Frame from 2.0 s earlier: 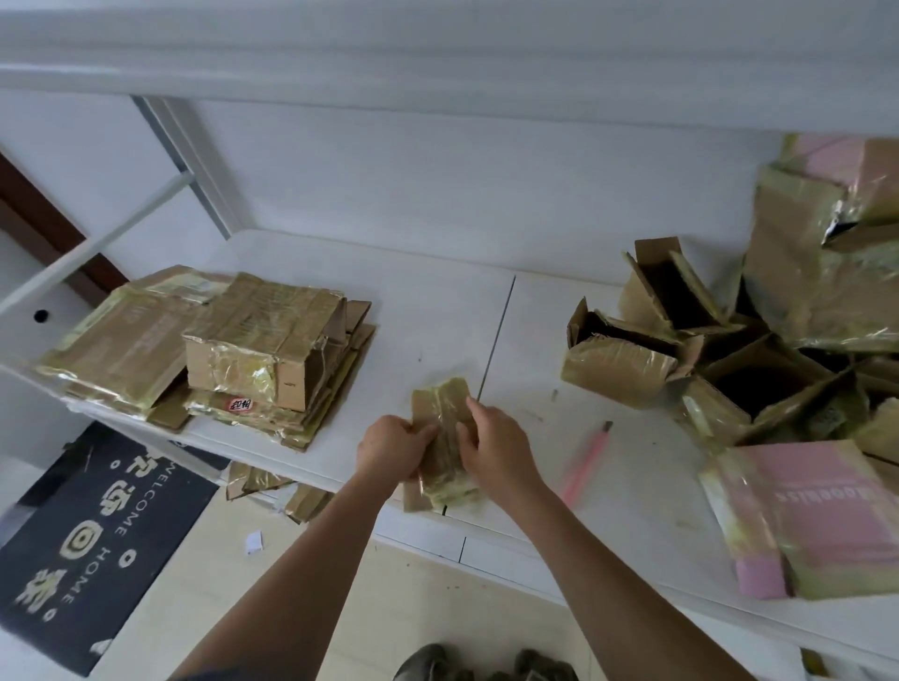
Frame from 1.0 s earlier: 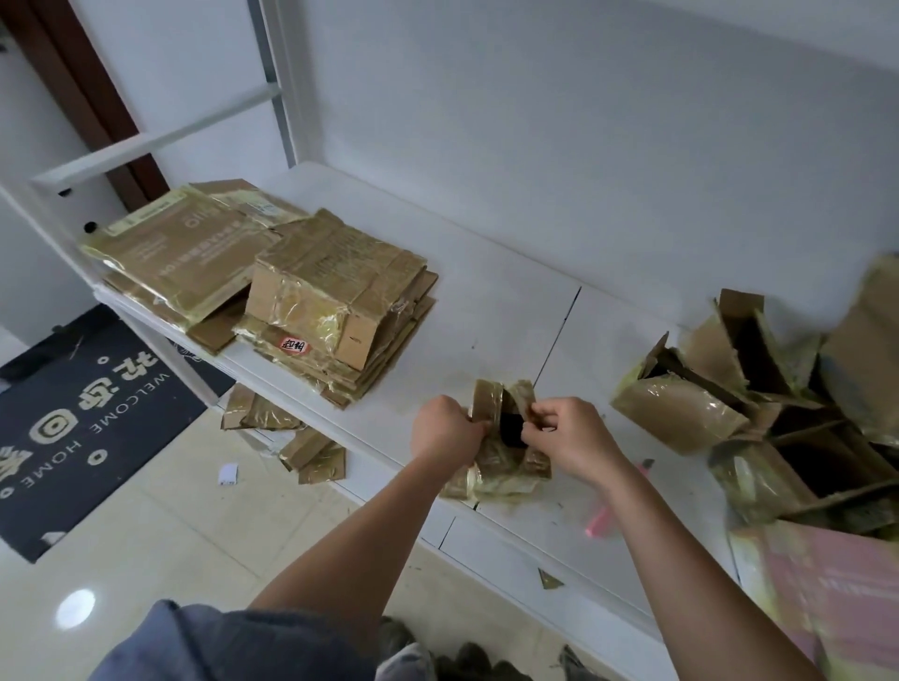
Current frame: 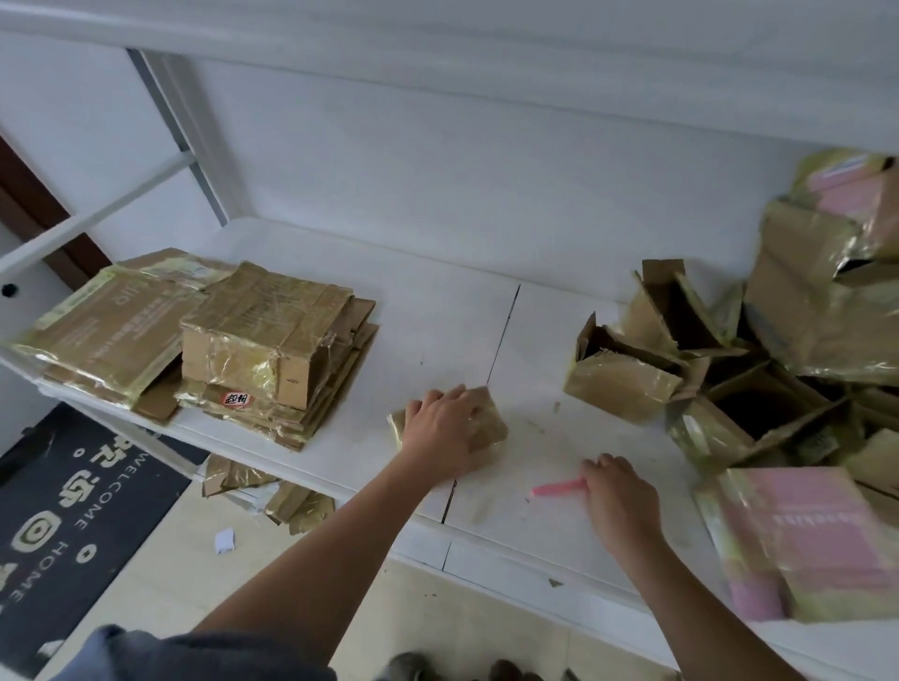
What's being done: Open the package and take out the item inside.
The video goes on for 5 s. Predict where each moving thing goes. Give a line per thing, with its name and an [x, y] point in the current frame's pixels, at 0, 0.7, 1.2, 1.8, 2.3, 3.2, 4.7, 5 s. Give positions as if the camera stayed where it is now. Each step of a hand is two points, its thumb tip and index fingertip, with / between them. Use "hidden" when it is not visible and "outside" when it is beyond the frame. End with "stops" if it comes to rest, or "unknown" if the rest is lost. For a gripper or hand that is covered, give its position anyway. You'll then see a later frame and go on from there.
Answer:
small taped cardboard box: [457, 427] [466, 445] stops
pink utility knife: [565, 489] [576, 457] [565, 467] [614, 493] [574, 479] [572, 482] [599, 484] [579, 469]
left hand: [504, 444]/[484, 399] [468, 454]/[483, 414] [461, 457]/[481, 413] [511, 448]/[498, 414] [496, 462]/[495, 421] [499, 466]/[492, 420] [495, 451]/[495, 436] [480, 422]/[486, 406]
right hand: [585, 483]/[579, 472] [538, 438]/[534, 435] [527, 448]/[526, 457] [571, 464]/[569, 470] [538, 452]/[536, 459] [537, 455]/[536, 463] [553, 466]/[555, 476] [549, 443]/[547, 449]

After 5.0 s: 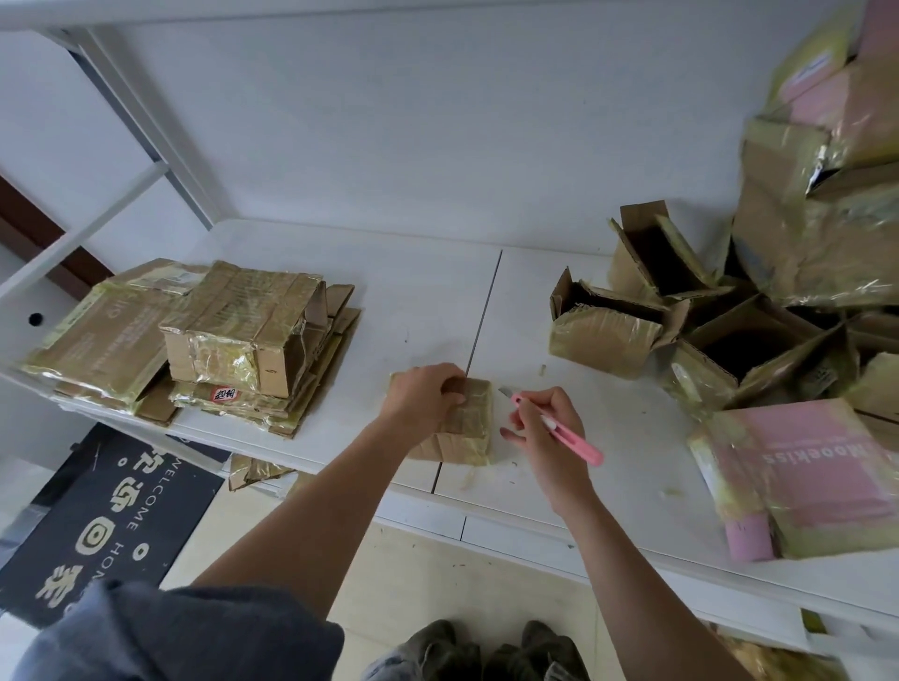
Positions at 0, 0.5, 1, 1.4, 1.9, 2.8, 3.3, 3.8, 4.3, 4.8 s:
small taped cardboard box: [449, 420] [447, 419] [446, 419] [450, 420] [448, 419] [450, 418] [454, 424] [439, 415] [423, 428] [409, 433]
pink utility knife: [555, 427] [543, 431] [541, 434] [535, 427] [547, 420] [540, 414] [540, 429] [555, 445] [505, 393] [505, 393]
left hand: [456, 391]/[463, 375] [445, 413]/[465, 368] [449, 411]/[461, 371] [447, 402]/[458, 367] [449, 400]/[461, 374] [452, 389]/[460, 373] [440, 387]/[449, 386] [438, 377]/[404, 395] [419, 408]/[400, 434] [405, 431]/[382, 448]
right hand: [523, 404]/[522, 410] [511, 403]/[509, 407] [508, 403]/[507, 406] [506, 398]/[506, 407] [513, 396]/[512, 404] [507, 389]/[507, 398] [501, 408]/[507, 422] [567, 434]/[560, 411] [460, 421]/[445, 396] [403, 437]/[428, 390]

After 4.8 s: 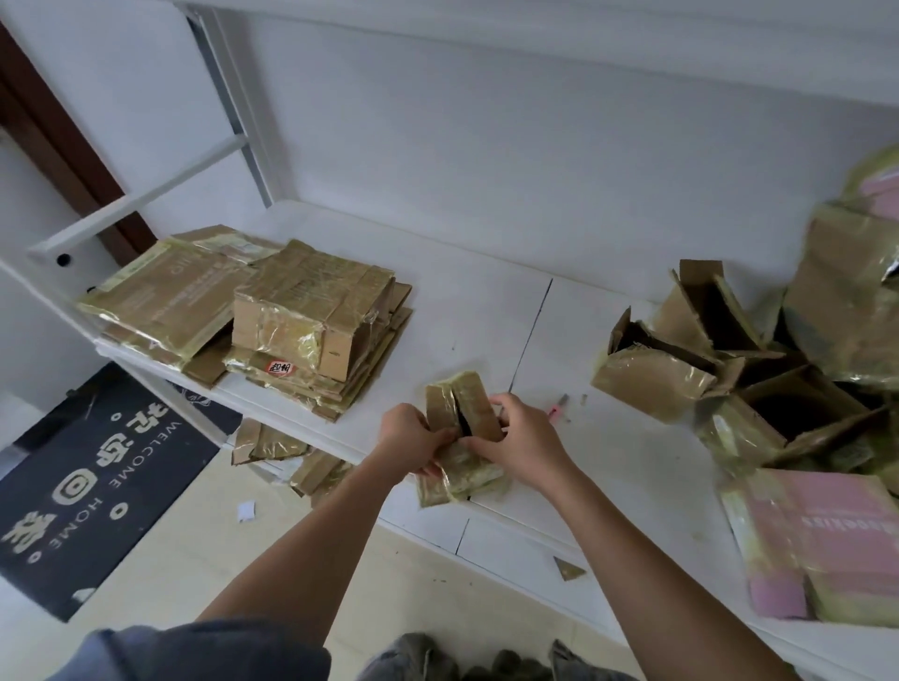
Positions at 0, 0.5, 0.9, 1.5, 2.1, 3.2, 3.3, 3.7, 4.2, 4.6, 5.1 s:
small taped cardboard box: [461, 437] [463, 437] [471, 433] [471, 437] [470, 435] [461, 425] [460, 425] [459, 427] [461, 428] [462, 427] [500, 411]
pink utility knife: [555, 411] [555, 411] [555, 411] [555, 411] [555, 411] [615, 441] [608, 436] [590, 454] [590, 461] [622, 467] [604, 493]
left hand: [455, 435]/[433, 447] [453, 430]/[433, 447] [457, 429]/[430, 427] [468, 426]/[446, 420] [479, 424]/[453, 372] [477, 458]/[491, 414] [473, 453]/[491, 405] [473, 461]/[484, 418] [474, 467]/[482, 428] [473, 461]/[481, 423] [441, 411]/[485, 371]
right hand: [459, 440]/[483, 399] [495, 423]/[481, 434] [523, 425]/[521, 400] [499, 445]/[495, 433] [506, 442]/[499, 427] [587, 420]/[585, 427] [575, 415]/[565, 415] [537, 431]/[542, 439] [534, 445]/[540, 458] [553, 439]/[557, 453] [589, 436]/[576, 409]

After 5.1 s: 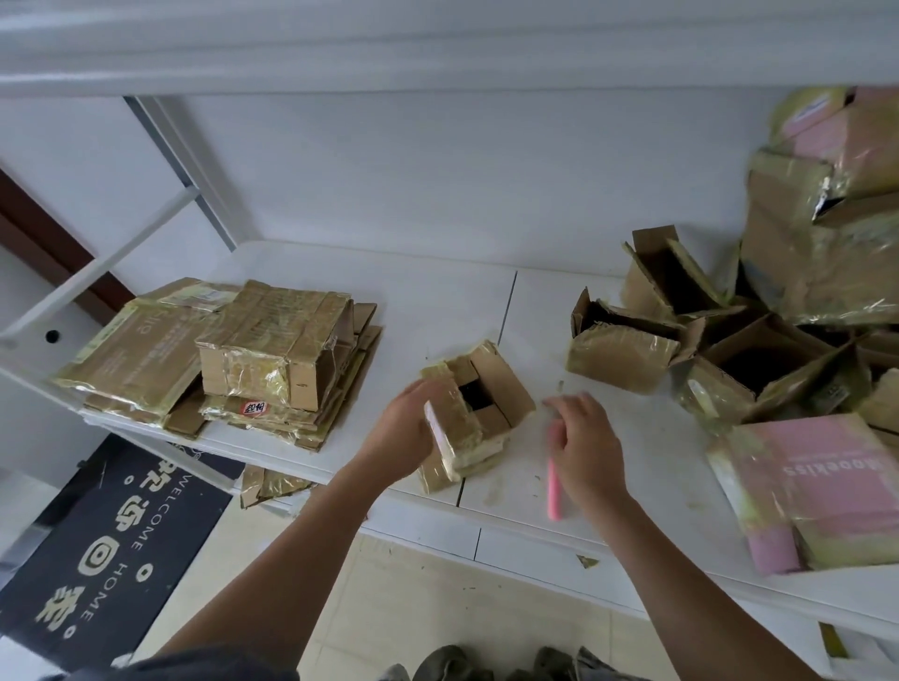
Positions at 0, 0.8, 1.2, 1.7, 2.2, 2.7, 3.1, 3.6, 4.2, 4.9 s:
small taped cardboard box: [471, 413] [445, 422] [442, 412] [434, 438] [422, 415] [441, 389] [446, 403] [439, 371] [430, 443] [421, 419]
pink utility knife: [553, 480] [477, 487] stops
left hand: [413, 423]/[449, 376] [427, 412]/[423, 406] [404, 396]/[412, 400] [415, 424]/[363, 380] [364, 445]/[394, 419] [370, 358]/[399, 364] [433, 414]/[401, 401] [385, 400]/[388, 346] [393, 469]/[380, 465] [391, 427]/[391, 426]
right hand: [562, 422]/[545, 398] [477, 434]/[473, 402] [475, 397]/[483, 344] [488, 404]/[488, 429] [512, 429]/[486, 418] [525, 352]/[497, 367] [482, 401]/[506, 395] [502, 401]/[499, 340] [477, 469]/[460, 448] [480, 453]/[484, 423]

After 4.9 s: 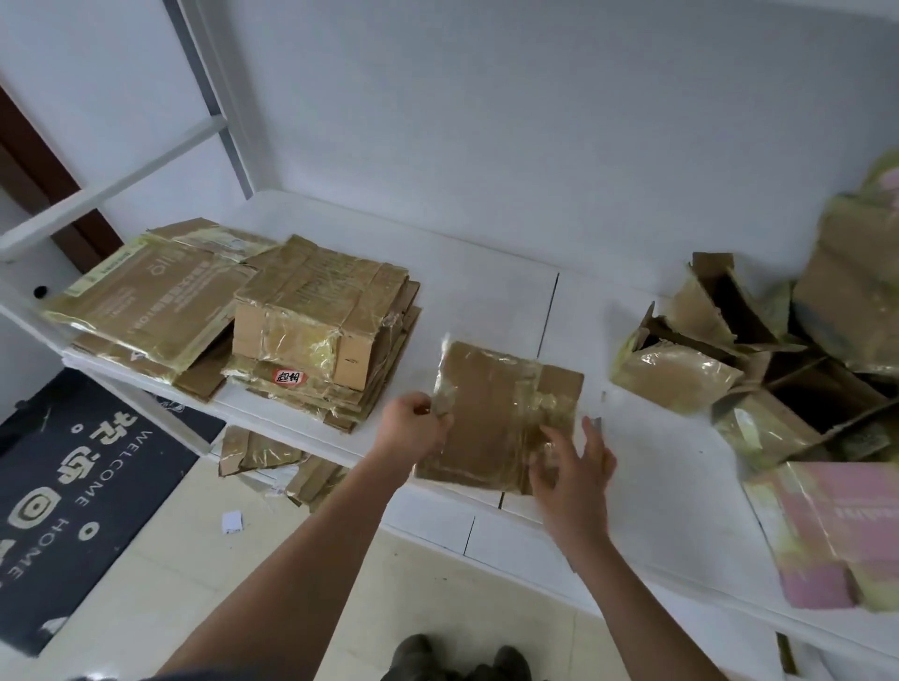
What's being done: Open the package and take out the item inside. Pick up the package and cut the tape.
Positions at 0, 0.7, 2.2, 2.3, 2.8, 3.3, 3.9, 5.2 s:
small taped cardboard box: [494, 417] [351, 307] [335, 339] [333, 336] [339, 338] [329, 329] [322, 287] [322, 287]
small taped cardboard box: [676, 366] [676, 366] [676, 366] [676, 366] [676, 366] [676, 366] [676, 366] [500, 422]
left hand: [444, 419]/[446, 418] [301, 332]/[255, 311] [333, 312]/[344, 296] [343, 312]/[350, 277] [347, 310]/[352, 279] [341, 301]/[350, 278] [512, 331]/[499, 320] [515, 382]/[488, 388]
right hand: [535, 458]/[541, 427] [401, 329]/[425, 274] [362, 319]/[379, 305] [361, 314]/[375, 304] [364, 312]/[385, 290] [349, 329]/[369, 304] [577, 348]/[584, 333] [560, 405]/[560, 397]

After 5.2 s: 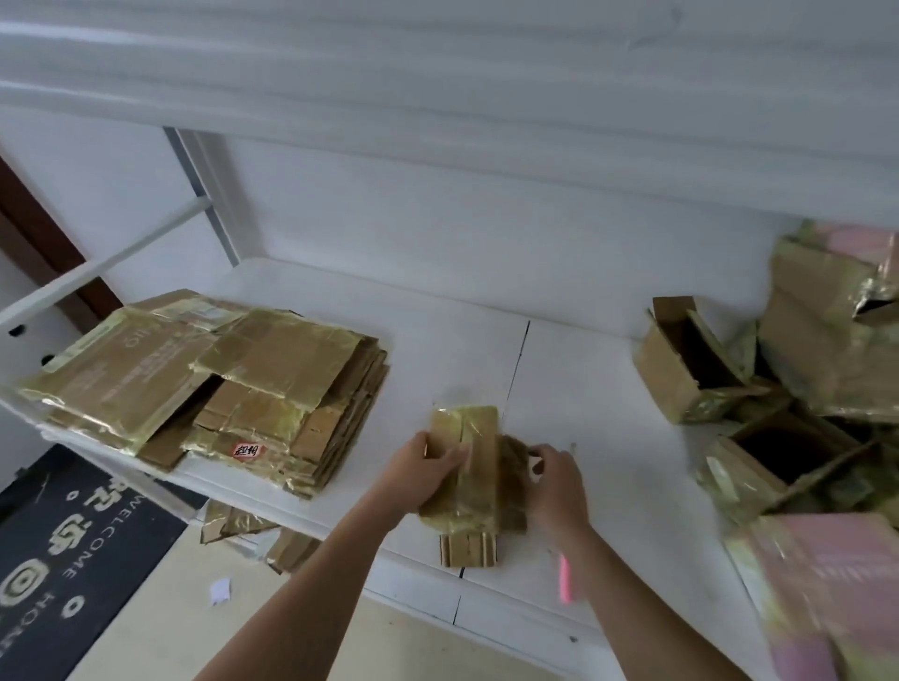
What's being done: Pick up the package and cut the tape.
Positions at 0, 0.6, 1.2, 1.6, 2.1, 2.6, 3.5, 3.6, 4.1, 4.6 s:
pink utility knife: [565, 571] [562, 556] [568, 428] [558, 452] [545, 473] [552, 486] [676, 530] [708, 514] [709, 516] [668, 511]
small taped cardboard box: [471, 480] [494, 500] [513, 497] [512, 498] [510, 497] [508, 498] [513, 489] [516, 490] [526, 500] [520, 476]
left hand: [468, 442]/[445, 448] [496, 464]/[449, 430] [514, 467]/[468, 443] [498, 470]/[467, 445] [492, 471]/[466, 446] [492, 472]/[469, 449] [502, 474]/[467, 472] [504, 474]/[464, 478] [568, 533]/[538, 447] [573, 503]/[522, 435]
right hand: [523, 462]/[525, 453] [591, 531]/[587, 518] [521, 421]/[521, 428] [520, 435]/[531, 447] [508, 449]/[518, 458] [516, 470]/[533, 481] [605, 507]/[626, 520] [639, 487]/[657, 499] [667, 487]/[656, 490] [628, 478]/[627, 489]

